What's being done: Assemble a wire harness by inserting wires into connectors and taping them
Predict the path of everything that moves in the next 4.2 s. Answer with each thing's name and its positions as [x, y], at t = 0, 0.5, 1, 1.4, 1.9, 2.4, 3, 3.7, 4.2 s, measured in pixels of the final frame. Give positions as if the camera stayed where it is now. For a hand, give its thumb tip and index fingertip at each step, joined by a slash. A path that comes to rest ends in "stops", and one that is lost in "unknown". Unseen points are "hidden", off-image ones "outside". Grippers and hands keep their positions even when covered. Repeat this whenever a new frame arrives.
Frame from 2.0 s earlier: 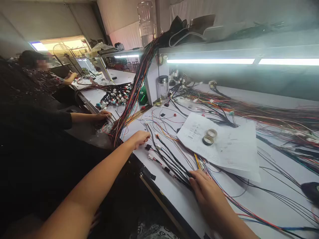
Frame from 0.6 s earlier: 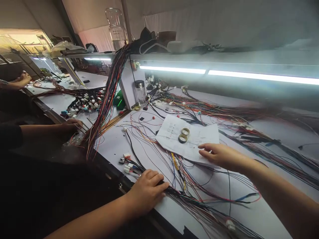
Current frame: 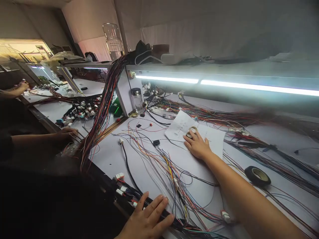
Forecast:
multicolored wire harness: [172, 202] [174, 199] [177, 195] [180, 202] [178, 202] [180, 207] [176, 200] [175, 204] [170, 202]
left hand: [161, 228]/[174, 218] [174, 218]/[185, 209] [173, 205]/[179, 194] [171, 200]/[173, 188] [156, 182]/[163, 181] [172, 233]/[174, 214] [171, 216]/[175, 216] [174, 226]/[171, 219] [167, 216]/[167, 215]
right hand: [186, 141]/[185, 136] [185, 154]/[179, 148] [195, 203]/[187, 182] [212, 212]/[190, 196] [208, 204]/[194, 199] [199, 220]/[196, 223] [186, 195]/[178, 190] [184, 206]/[185, 212] [173, 191]/[166, 183]

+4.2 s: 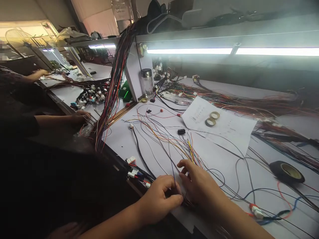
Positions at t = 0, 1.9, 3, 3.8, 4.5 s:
multicolored wire harness: [182, 187] [190, 184] [187, 186] [189, 187] [189, 188]
left hand: [180, 200]/[179, 199] [160, 143]/[166, 143] [161, 148]/[166, 148] [163, 146]/[164, 145] [163, 146]/[164, 144]

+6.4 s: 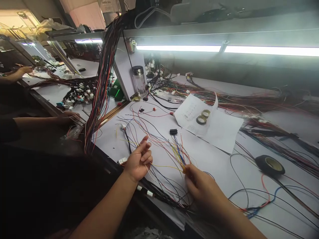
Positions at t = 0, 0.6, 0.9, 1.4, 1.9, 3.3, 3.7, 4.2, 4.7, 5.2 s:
multicolored wire harness: [174, 186] [172, 186] [172, 186] [175, 186] [175, 183] [175, 188] [175, 188] [182, 188] [182, 186] [181, 184]
left hand: [145, 142]/[147, 137] [150, 146]/[153, 143] [151, 143]/[154, 140] [158, 144]/[156, 145] [156, 145]/[156, 140] [161, 146]/[162, 146] [162, 146]/[162, 144] [155, 141]/[158, 142] [149, 134]/[153, 135] [145, 136]/[149, 135]
right hand: [189, 178]/[185, 176] [180, 169]/[182, 171] [185, 173]/[182, 174] [184, 171]/[185, 172] [177, 159]/[174, 152] [179, 161]/[180, 161] [181, 163]/[181, 166] [208, 177]/[202, 164] [214, 181]/[206, 174] [217, 176]/[207, 166]

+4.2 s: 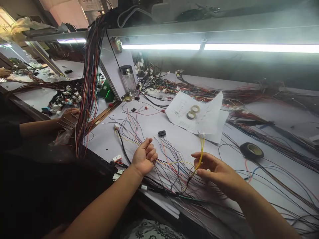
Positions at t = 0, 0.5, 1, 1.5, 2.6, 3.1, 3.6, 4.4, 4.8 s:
multicolored wire harness: [174, 181] [174, 179] [175, 178] [175, 179] [173, 178] [175, 178] [177, 178] [171, 177] [181, 185]
black connector with wires: [162, 133] [162, 133] [162, 133] [183, 135] [237, 132] [273, 124] hidden outside outside
left hand: [148, 139]/[151, 140] [141, 133]/[144, 134] [138, 135]/[141, 134] [136, 136]/[138, 136] [136, 136]/[138, 136] [136, 136]/[138, 136] [138, 135]/[142, 134] [137, 144]/[128, 132] [167, 138]/[163, 131]
right hand: [197, 167]/[192, 156] [203, 171]/[196, 165] [206, 166]/[197, 158] [224, 154]/[217, 152] [232, 143]/[229, 149] unknown

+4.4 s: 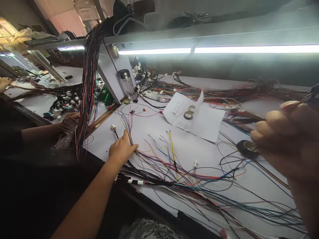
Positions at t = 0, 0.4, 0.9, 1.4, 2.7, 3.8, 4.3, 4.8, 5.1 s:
multicolored wire harness: [169, 177] [175, 182] [175, 182] [175, 182] [175, 182] [173, 176] [201, 181] [161, 185] [144, 180]
black connector with wires: [291, 81] [273, 76] [172, 54] [152, 67] [133, 90] [114, 111] [124, 132] [125, 139] [104, 147]
left hand: [136, 145]/[127, 134] [162, 137]/[159, 132] [199, 104]/[206, 107] [179, 94]/[185, 94] [152, 98]/[156, 97] [113, 110]/[115, 113] [124, 129]/[126, 128] [108, 134]/[122, 133] [96, 153]/[92, 152]

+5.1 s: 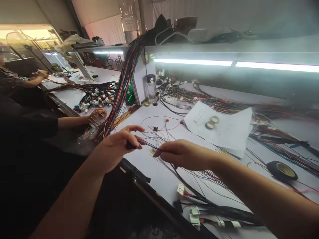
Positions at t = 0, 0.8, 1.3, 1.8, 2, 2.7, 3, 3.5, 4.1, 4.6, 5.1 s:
multicolored wire harness: [209, 189] [209, 189] [188, 173] [181, 163] [172, 171] hidden hidden hidden hidden hidden hidden
left hand: [138, 148]/[137, 146] [154, 171]/[167, 167] [153, 179]/[156, 181] [173, 158]/[177, 150] [167, 137]/[169, 140] [166, 136]/[166, 146] [173, 127]/[172, 137] [193, 116]/[190, 129] [190, 120]/[189, 136] [186, 113]/[189, 133] [196, 121]/[196, 138]
right hand: [164, 158]/[154, 154] [181, 166]/[178, 147] [180, 152]/[172, 136] [174, 149]/[175, 153] [169, 176]/[173, 180] [154, 117]/[146, 110] [150, 125]/[138, 113] [156, 49]/[141, 60] [185, 107]/[170, 80] [179, 101]/[166, 84] [176, 78]/[156, 87]

